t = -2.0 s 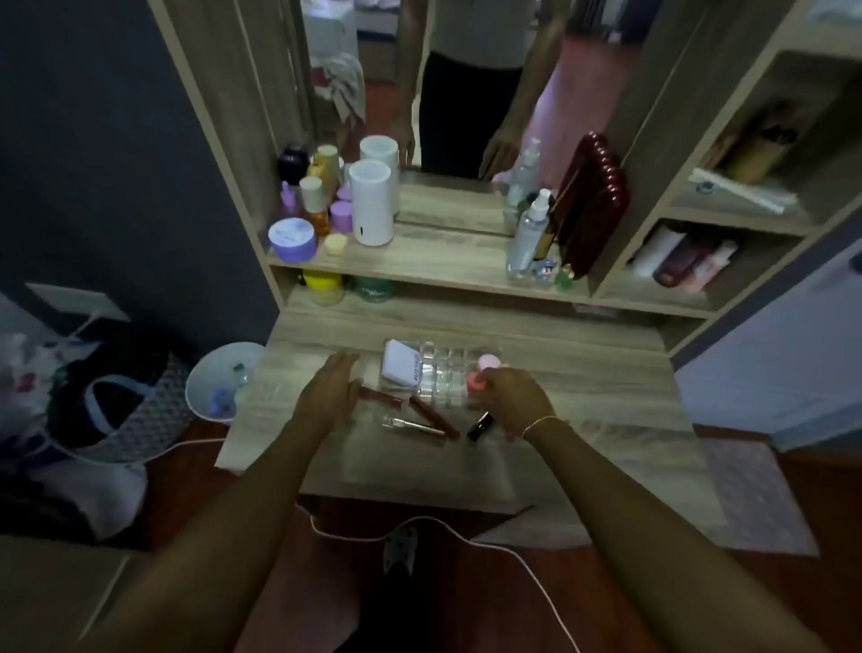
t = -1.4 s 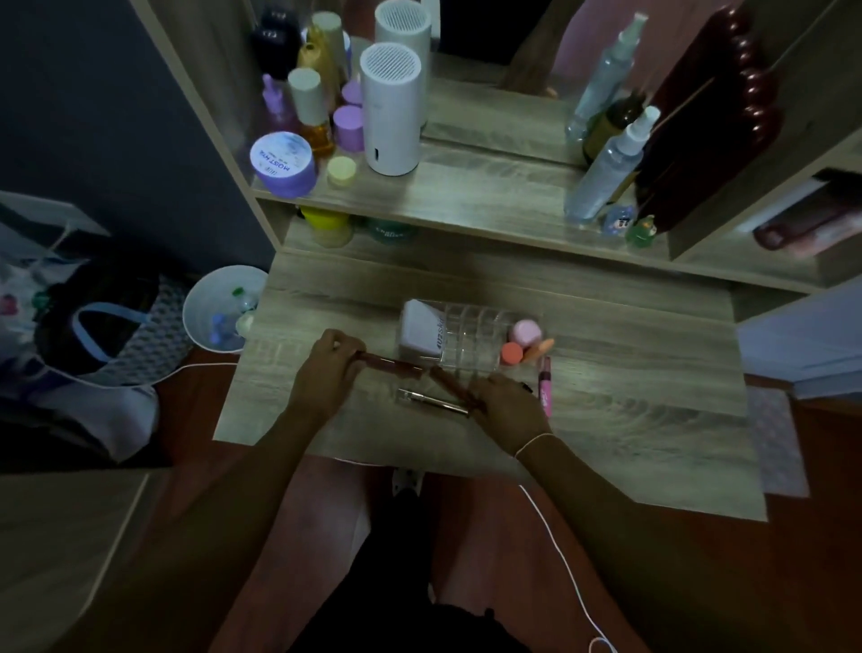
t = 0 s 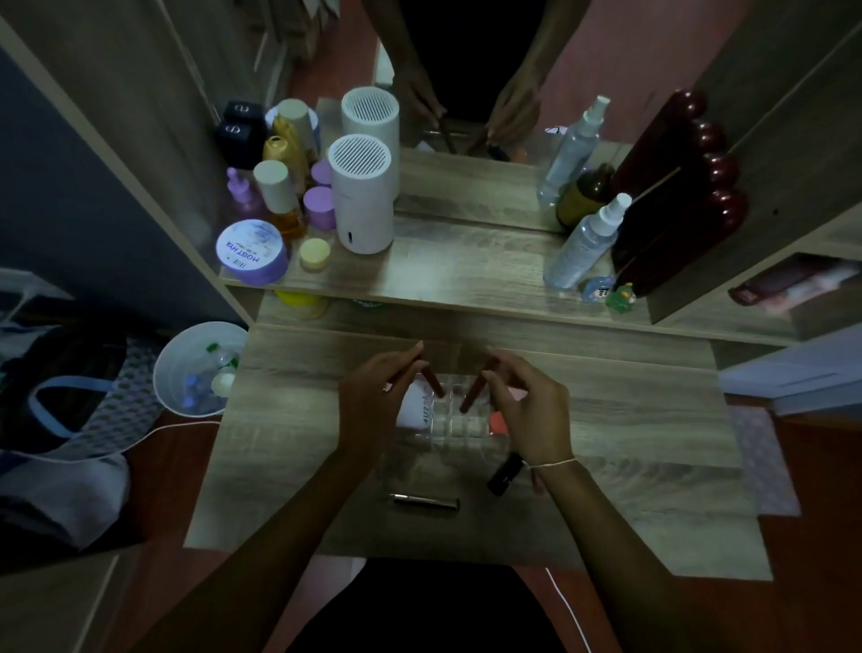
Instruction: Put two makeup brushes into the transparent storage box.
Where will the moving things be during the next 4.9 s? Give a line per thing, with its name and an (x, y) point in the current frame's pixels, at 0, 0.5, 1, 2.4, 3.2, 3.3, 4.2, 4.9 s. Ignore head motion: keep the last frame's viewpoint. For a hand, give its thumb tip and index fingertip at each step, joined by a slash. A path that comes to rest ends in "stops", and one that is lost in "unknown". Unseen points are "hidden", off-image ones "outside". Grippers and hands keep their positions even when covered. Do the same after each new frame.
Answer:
long brown makeup brush: (475, 389) (471, 375) (468, 381) (488, 367) (506, 374) (508, 370) (466, 381) (468, 377)
left hand: (420, 366)/(409, 354) (439, 369)/(441, 345) (449, 383)/(452, 358) (454, 391)/(448, 364) (413, 392)/(398, 357) (418, 399)/(409, 366) (445, 476)/(438, 430) (447, 479)/(439, 432)
right hand: (488, 376)/(491, 349) (481, 375)/(479, 352) (480, 382)/(479, 360) (515, 351)/(516, 352) (528, 387)/(518, 387) (520, 393)/(505, 390) (460, 395)/(463, 385) (459, 394)/(463, 387)

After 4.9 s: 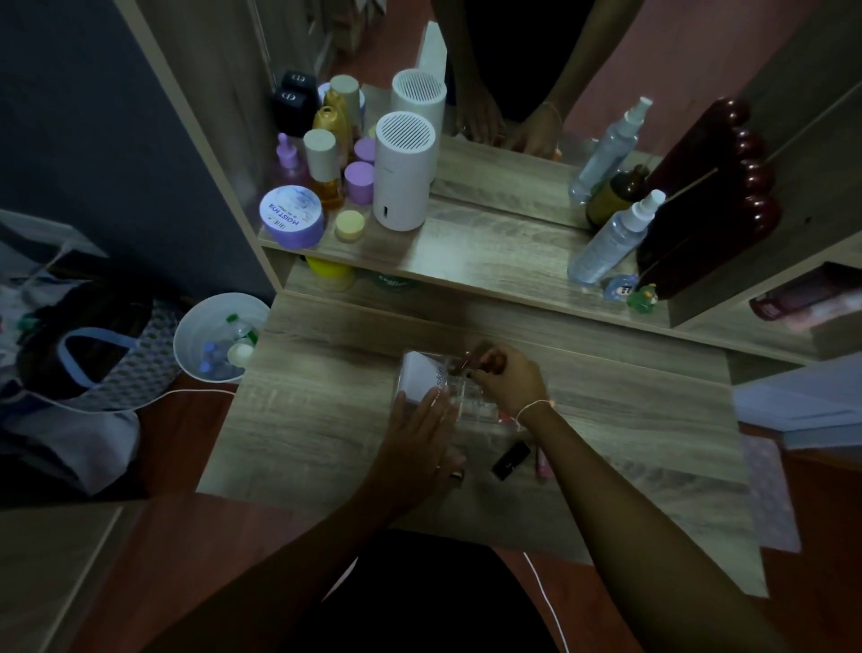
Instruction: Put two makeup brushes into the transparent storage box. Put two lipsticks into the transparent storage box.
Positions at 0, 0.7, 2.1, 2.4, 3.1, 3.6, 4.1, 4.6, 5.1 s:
black lipstick: (510, 459) (510, 459) (517, 456) (482, 438) (451, 377) (453, 379) stops
pink lipstick: (543, 462) (543, 462) (578, 452) (573, 447) (529, 380) (512, 368) (503, 367) stops
metallic lip gloss tube: (453, 474) (453, 474) (453, 474) (453, 474) (453, 474) (453, 474) (453, 474) (453, 474) (422, 460)
left hand: (454, 457)/(450, 411) (489, 481)/(495, 435) (523, 460)/(527, 440) (483, 451)/(495, 424) (459, 380)/(459, 369) (459, 386)/(456, 385) (463, 382)/(459, 381) (434, 409)/(434, 386) (377, 456)/(387, 419)
right hand: (473, 376)/(478, 370) (556, 387)/(569, 379) (561, 466)/(563, 430) (548, 452)/(563, 419) (508, 391)/(514, 378) (497, 376)/(505, 358) (497, 380)/(502, 363) (491, 402)/(493, 388) (437, 465)/(435, 458)

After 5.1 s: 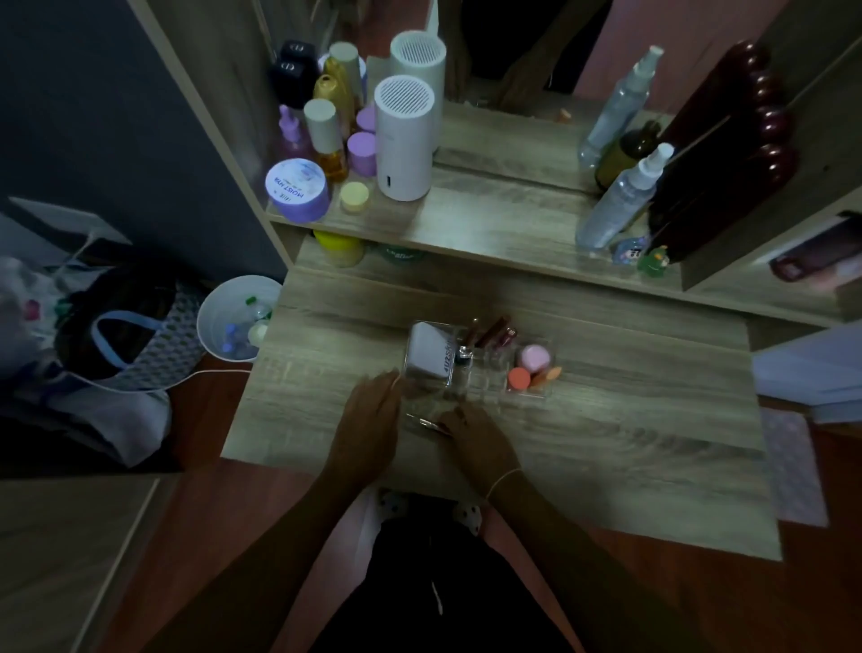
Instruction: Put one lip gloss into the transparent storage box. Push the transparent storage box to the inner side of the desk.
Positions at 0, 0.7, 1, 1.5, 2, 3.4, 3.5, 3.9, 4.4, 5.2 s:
metallic lip gloss tube: (430, 424) (503, 341) (485, 342) (481, 351) (485, 352) hidden hidden hidden (490, 350) (490, 350)
left hand: (387, 423)/(397, 387) (412, 425)/(406, 386) (410, 423)/(405, 382) (410, 419)/(405, 382) (418, 416)/(406, 376) (480, 351)/(480, 341) (485, 347)/(483, 341) (487, 356)/(486, 344) (470, 346)/(467, 308) (469, 348)/(461, 305)
right hand: (446, 431)/(444, 425) (488, 353)/(499, 345) (476, 352)/(491, 337) (481, 358)/(492, 345) (478, 363)/(485, 360) (502, 321)/(508, 312) (501, 320)/(503, 314) (485, 322)/(487, 311) (536, 326)/(523, 303) (530, 357)/(531, 317)

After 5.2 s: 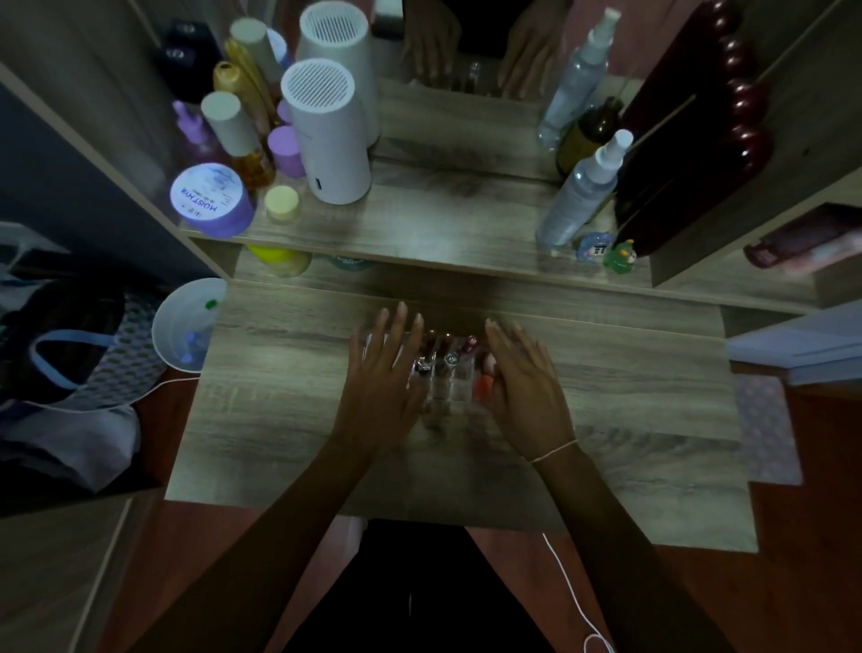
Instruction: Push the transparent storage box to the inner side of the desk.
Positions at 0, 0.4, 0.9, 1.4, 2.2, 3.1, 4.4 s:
short brown makeup brush: (428, 343) (428, 343) (428, 343) (428, 343) (478, 354) (606, 334) (613, 322)
long brown makeup brush: (447, 345) (447, 345) (447, 345) (447, 345) (492, 355) (621, 336) (629, 325)
black lipstick: (424, 365) (424, 365) (424, 365) (424, 365) (472, 375) (598, 356) (604, 344)
pink lipstick: (470, 346) (470, 346) (470, 346) (470, 346) (518, 358) (642, 338) (647, 323)
metallic lip gloss tube: (451, 365) (451, 365) (451, 365) (451, 365) (501, 374) (630, 352) (636, 338)
transparent storage box: (446, 372) (446, 372) (446, 372) (446, 372) (486, 382) (614, 361) (618, 349)
left hand: (423, 368)/(413, 319) (362, 396)/(328, 359) (367, 438)/(359, 396) (367, 411)/(360, 377) (413, 406)/(410, 399) (547, 383)/(540, 373) (558, 435)/(544, 396)
right hand: (491, 372)/(491, 327) (519, 422)/(540, 393) (481, 445)/(512, 402) (491, 423)/(505, 403) (548, 423)/(557, 419) (673, 397)/(678, 392) (640, 451)/(662, 431)

